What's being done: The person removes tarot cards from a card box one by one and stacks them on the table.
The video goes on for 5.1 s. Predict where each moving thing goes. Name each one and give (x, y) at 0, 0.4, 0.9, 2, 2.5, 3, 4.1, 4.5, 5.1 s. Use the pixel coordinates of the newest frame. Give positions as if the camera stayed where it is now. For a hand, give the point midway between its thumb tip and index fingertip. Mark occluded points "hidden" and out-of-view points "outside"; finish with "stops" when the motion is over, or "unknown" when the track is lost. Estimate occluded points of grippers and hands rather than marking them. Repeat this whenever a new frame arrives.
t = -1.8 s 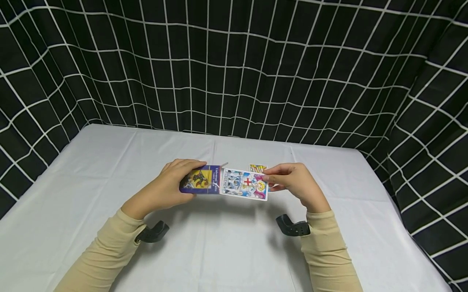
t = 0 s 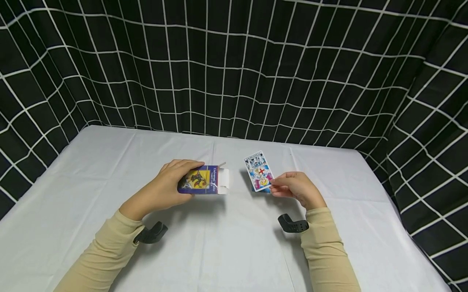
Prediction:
right hand: (279, 180) (278, 181) (278, 181) (275, 184) (275, 185) (276, 188) (275, 190) (274, 181) (258, 175)

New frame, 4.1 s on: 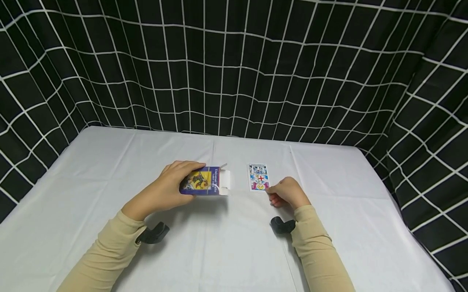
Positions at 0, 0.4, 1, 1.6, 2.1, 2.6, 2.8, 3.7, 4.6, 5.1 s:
tarot card with red-robed figure and yellow throne: hidden hidden hidden hidden hidden hidden (211, 186) (218, 187) (237, 184) (248, 184)
right hand: (275, 189) (274, 179) (258, 174) (251, 172) (243, 176) (240, 177) (241, 177) (248, 175) (264, 171) (273, 171)

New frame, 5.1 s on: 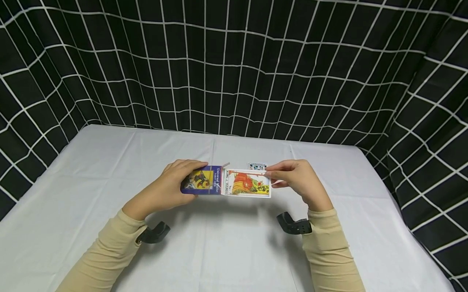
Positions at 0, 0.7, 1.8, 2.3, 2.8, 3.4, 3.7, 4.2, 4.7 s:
tarot card with red-robed figure and yellow throne: (248, 183) (252, 181) (265, 165) (263, 168) (259, 172) stops
right hand: (273, 170) (279, 171) (283, 173) (279, 177) (275, 179) (275, 184) (275, 186) (275, 187) (277, 180)

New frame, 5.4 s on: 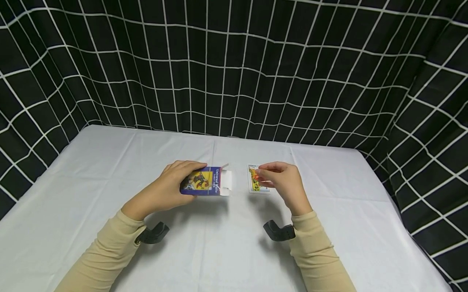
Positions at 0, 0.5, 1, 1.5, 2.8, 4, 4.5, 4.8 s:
tarot card with knight on horse and blue sky: hidden hidden hidden hidden (229, 184) (245, 185) (248, 187) (248, 188)
right hand: (266, 168) (252, 172) (244, 177) (242, 179) (257, 175) (273, 173) (275, 175) (275, 178)

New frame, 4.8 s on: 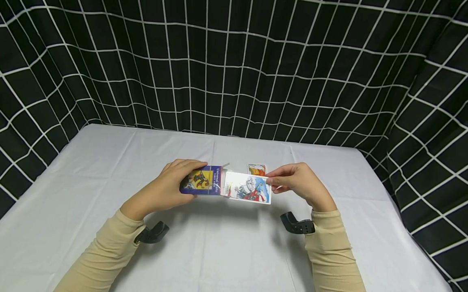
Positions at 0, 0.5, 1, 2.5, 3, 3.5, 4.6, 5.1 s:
tarot card with knight on horse and blue sky: (248, 187) (252, 178) (259, 166) (258, 175) stops
right hand: (275, 177) (279, 172) (284, 169) (274, 182) (274, 188) (274, 189) (276, 187) (278, 167)

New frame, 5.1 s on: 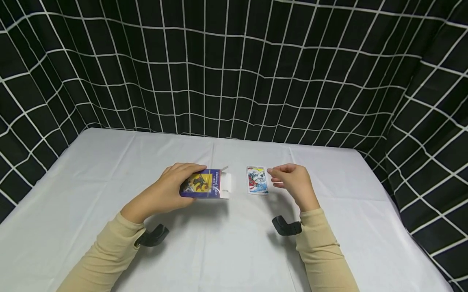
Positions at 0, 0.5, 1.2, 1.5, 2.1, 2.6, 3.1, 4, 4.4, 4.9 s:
purple tarot card box: (201, 183) (201, 184) (205, 187) (206, 187) (207, 188) (208, 190) (207, 188) (205, 187) (204, 185) (201, 183)
tarot card with yellow coins: hidden hidden hidden hidden hidden hidden (211, 189) (222, 190) (229, 188) (240, 186)
right hand: (277, 168) (263, 166) (246, 176) (244, 178) (243, 179) (241, 181) (243, 180) (251, 177) (257, 175) (266, 175)

